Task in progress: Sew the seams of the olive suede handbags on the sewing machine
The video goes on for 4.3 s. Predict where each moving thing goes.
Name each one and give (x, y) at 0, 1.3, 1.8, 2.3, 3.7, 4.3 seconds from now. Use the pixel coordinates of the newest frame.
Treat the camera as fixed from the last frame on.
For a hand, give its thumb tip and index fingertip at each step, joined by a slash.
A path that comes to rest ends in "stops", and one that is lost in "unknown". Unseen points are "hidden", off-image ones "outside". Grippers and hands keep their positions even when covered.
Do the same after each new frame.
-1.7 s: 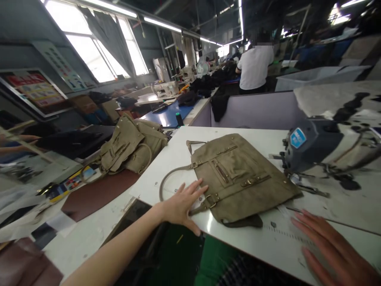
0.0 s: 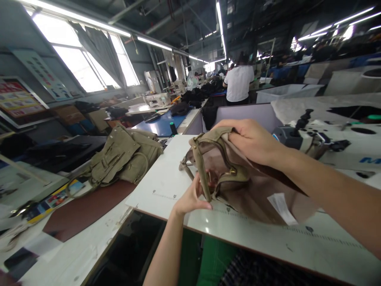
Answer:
olive suede handbag with beige lining: (244, 175) (258, 159) (257, 161) (182, 191) (221, 214) (229, 215)
left hand: (217, 205)/(213, 177) (196, 183)/(198, 184) (182, 148)/(177, 148) (199, 90)/(195, 77) (259, 184)/(254, 176) (264, 183)/(264, 182)
right hand: (226, 134)/(208, 139) (274, 111)/(261, 109) unknown

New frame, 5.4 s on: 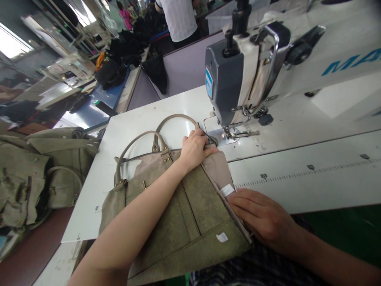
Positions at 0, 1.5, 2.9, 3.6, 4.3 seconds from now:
olive suede handbag with beige lining: (174, 216) (185, 183) (179, 202) (180, 198) (180, 191)
left hand: (216, 149)/(207, 148) (222, 131)/(217, 127) unknown
right hand: (242, 216)/(226, 209) (250, 185)/(235, 182) (258, 207)/(232, 205) (256, 219)/(234, 211) (258, 222)/(233, 210)

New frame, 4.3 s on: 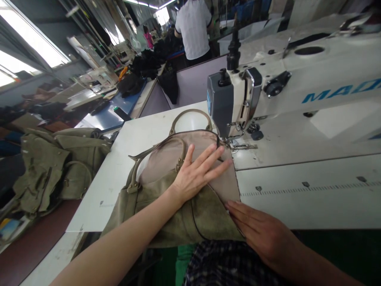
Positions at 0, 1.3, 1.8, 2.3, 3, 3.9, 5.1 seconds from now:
olive suede handbag with beige lining: (177, 193) (184, 180) (181, 157) (178, 176) (183, 192) (185, 179) (184, 179)
left hand: (208, 169)/(226, 160) (214, 171)/(225, 163) (204, 145)/(214, 146) (219, 222)/(221, 221) (206, 188)/(227, 169) (204, 172)/(222, 158) (204, 174)/(225, 157)
right hand: (248, 232)/(226, 218) (247, 199)/(228, 194) (237, 170)/(224, 170) (239, 168)/(219, 167) (246, 187)/(225, 182) (240, 172)/(228, 173) (239, 174)/(226, 172)

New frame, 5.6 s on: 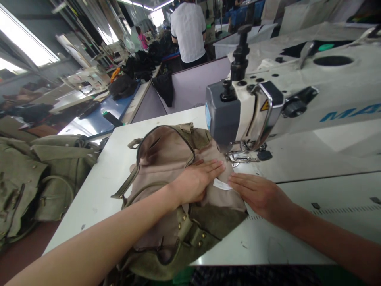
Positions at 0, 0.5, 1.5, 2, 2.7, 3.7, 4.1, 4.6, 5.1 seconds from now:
olive suede handbag with beige lining: (182, 195) (180, 193) (179, 216) (179, 208) (181, 205) (181, 204) (182, 211) (192, 221) (190, 215)
left hand: (202, 188)/(225, 169) (222, 212)/(208, 210) (250, 222)/(252, 205) (219, 193)/(231, 174) (213, 197)/(232, 171) (220, 174)/(221, 177) (221, 179)/(227, 180) (244, 193)/(237, 188) (231, 190)/(235, 179)
right hand: (243, 189)/(229, 186) (255, 210)/(229, 200) (257, 269)/(241, 270) (255, 232)/(234, 235) (232, 189)/(224, 193) (250, 225)/(234, 213) (251, 206)/(231, 207) (264, 215)/(244, 218) (253, 214)/(236, 213)

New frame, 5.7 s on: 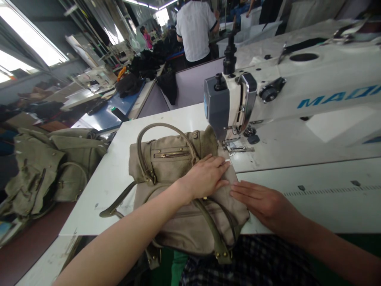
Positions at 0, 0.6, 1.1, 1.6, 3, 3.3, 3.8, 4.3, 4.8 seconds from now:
olive suede handbag with beige lining: (186, 191) (186, 177) (181, 169) (181, 167) (181, 145) (180, 139) (178, 136) (128, 194) (140, 202)
left hand: (228, 181)/(230, 163) (221, 170)/(225, 156) (235, 223)/(225, 189) (206, 203)/(227, 185) (214, 166)/(224, 161) (210, 157)/(221, 153) (174, 156)/(169, 133) (155, 240)/(148, 242) (166, 157)/(157, 143)
right hand: (247, 198)/(230, 196) (240, 185)/(227, 184) (241, 190)/(227, 190) (239, 194)/(230, 193) (235, 173)/(222, 162) (235, 173)/(223, 160) (236, 173)/(223, 161) (181, 177)/(173, 164) (217, 204)/(205, 193)

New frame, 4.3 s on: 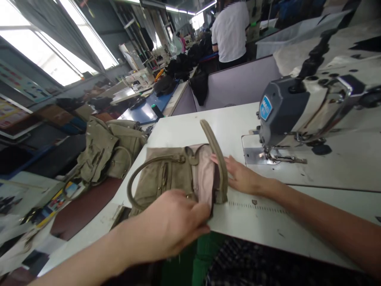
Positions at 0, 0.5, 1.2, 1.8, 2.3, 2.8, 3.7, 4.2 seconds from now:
olive suede handbag with beige lining: (177, 181) (178, 191) (169, 176) (184, 196) (192, 205) (219, 177) (216, 179) (218, 168)
left hand: (209, 227)/(201, 227) (204, 154)/(197, 140) unknown
right hand: (221, 176)/(213, 162) (261, 211)/(247, 196) (214, 208)/(203, 212) (239, 249)/(220, 231) (252, 237)/(231, 225) (275, 215)/(252, 207) (276, 215)/(253, 204) (280, 215)/(252, 193)

